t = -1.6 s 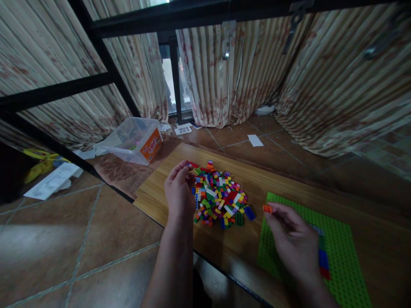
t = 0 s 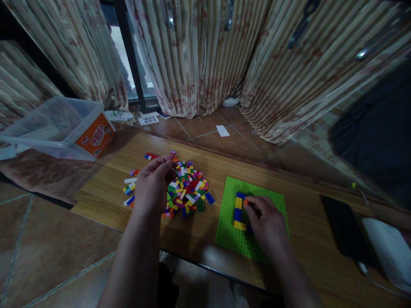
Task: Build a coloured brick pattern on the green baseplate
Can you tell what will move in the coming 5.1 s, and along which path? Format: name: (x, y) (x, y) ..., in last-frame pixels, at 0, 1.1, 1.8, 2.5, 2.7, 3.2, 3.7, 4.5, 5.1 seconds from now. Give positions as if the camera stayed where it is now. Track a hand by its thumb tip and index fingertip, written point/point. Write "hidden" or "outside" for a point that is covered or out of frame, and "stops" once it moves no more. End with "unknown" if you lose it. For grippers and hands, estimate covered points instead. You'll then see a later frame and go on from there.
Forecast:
left hand: (177, 162)/(175, 159) (178, 162)/(177, 160) (180, 165)/(177, 162) (222, 186)/(223, 184) (229, 197)/(234, 194) (234, 204)/(238, 195) (239, 210)/(242, 200) (233, 203)/(235, 196) (234, 202)/(231, 193)
right hand: (248, 204)/(244, 202) (247, 196)/(253, 190) (245, 196)/(250, 189) (291, 194)/(284, 191) (263, 201)/(260, 197) (244, 201)/(243, 196) (246, 201)/(242, 198) (248, 202)/(246, 202) (248, 202)/(246, 202)

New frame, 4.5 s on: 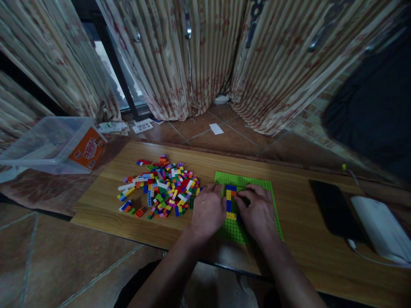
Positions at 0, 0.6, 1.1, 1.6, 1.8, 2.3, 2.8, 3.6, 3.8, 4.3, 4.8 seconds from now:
small purple brick: hidden hidden hidden hidden hidden (185, 163) (206, 173) (252, 195) (255, 192) (247, 195) (238, 203)
left hand: (223, 198)/(224, 191) (223, 197)/(221, 188) (184, 179)/(192, 170) (178, 167)/(181, 157) (183, 165)/(182, 160) (183, 166)/(184, 164) (192, 161)/(193, 163) (238, 193)/(240, 196) (229, 190)/(231, 191) (228, 192)/(232, 192) (224, 197)/(228, 198)
right hand: (237, 195)/(237, 196) (236, 195)/(237, 196) (236, 194)/(238, 195) (238, 193)/(238, 194) (238, 193)/(237, 194) (254, 190)/(251, 191) (263, 189)/(260, 190) (253, 198)/(249, 194) (256, 195)/(254, 192) (247, 197)/(246, 193) (241, 206)/(237, 202)

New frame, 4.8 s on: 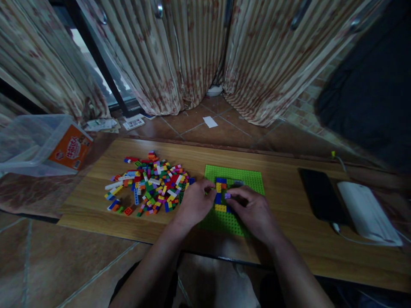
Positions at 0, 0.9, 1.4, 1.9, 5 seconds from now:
left hand: (214, 191)/(218, 191) (218, 201)/(219, 191) (217, 201)/(218, 190) (217, 200)/(218, 190) (176, 184)/(192, 191)
right hand: (230, 198)/(226, 195) (228, 201)/(222, 203) (229, 201)/(221, 203) (237, 193)/(231, 194) (162, 171)/(164, 167)

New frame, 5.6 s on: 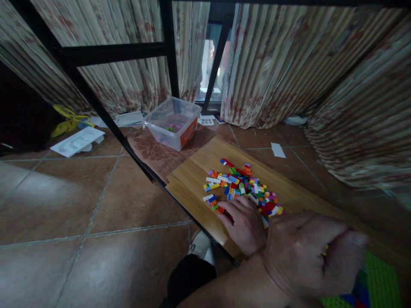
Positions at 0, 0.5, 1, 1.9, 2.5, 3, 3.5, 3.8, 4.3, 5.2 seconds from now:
small orange brick: (220, 210) (343, 255) (407, 276) (377, 282) (358, 287) (358, 288) hidden hidden hidden (354, 290)
left hand: (362, 238)/(360, 249) (347, 226)/(347, 234) (354, 251)/(355, 252) (353, 276)/(360, 280) (361, 286)/(355, 285) (358, 284)/(353, 287) (353, 281)/(352, 283) (353, 280)/(352, 284) (353, 282)/(353, 287) (274, 184)/(275, 184)
right hand: (222, 212)/(216, 207) (347, 254)/(343, 246) outside/(401, 267) (365, 284)/(350, 279) (382, 292)/(368, 284) (370, 294)/(365, 290) (370, 293)/(365, 288) (370, 293)/(365, 288) (372, 292)/(362, 285) (375, 269)/(358, 267)

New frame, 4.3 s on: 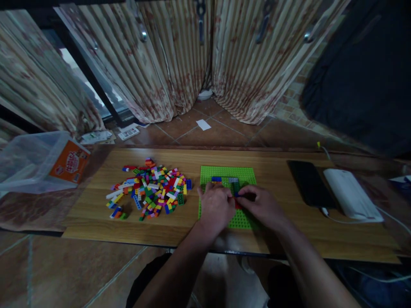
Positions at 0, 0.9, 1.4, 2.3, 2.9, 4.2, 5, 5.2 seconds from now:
small yellow brick: hidden hidden hidden hidden hidden (127, 185) (179, 183) (182, 184)
left hand: (230, 199)/(232, 202) (153, 171)/(158, 169) (110, 174)/(115, 171) (31, 198)/(37, 196) (32, 197)/(39, 196) (109, 180)/(124, 184) (186, 188)/(185, 181) (189, 187)/(189, 182)
right hand: (238, 197)/(237, 195) (225, 185)/(226, 188) (190, 196)/(188, 194) (129, 210)/(124, 205) (134, 185)/(135, 182) (129, 183)/(132, 179) (180, 182)/(183, 183) (184, 182)/(185, 182)

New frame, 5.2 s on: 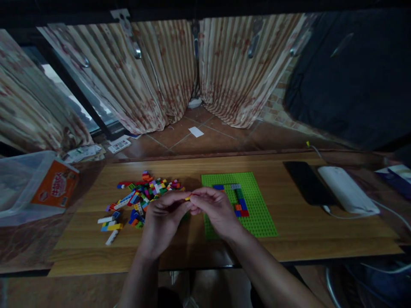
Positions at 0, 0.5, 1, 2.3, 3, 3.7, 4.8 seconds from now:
small yellow brick: (187, 198) (191, 200) (177, 196) hidden hidden hidden hidden
left hand: (195, 201)/(194, 196) (196, 203)/(196, 199) (180, 197)/(183, 194) (132, 212)/(137, 204) (126, 200)/(138, 193) (124, 197)/(131, 192) (210, 192)/(213, 189)
right hand: (190, 197)/(191, 197) (194, 200)/(194, 198) (195, 198)/(195, 189) (195, 202)/(195, 195) (198, 199)/(197, 193) (199, 199)/(199, 193) (236, 193)/(230, 193)

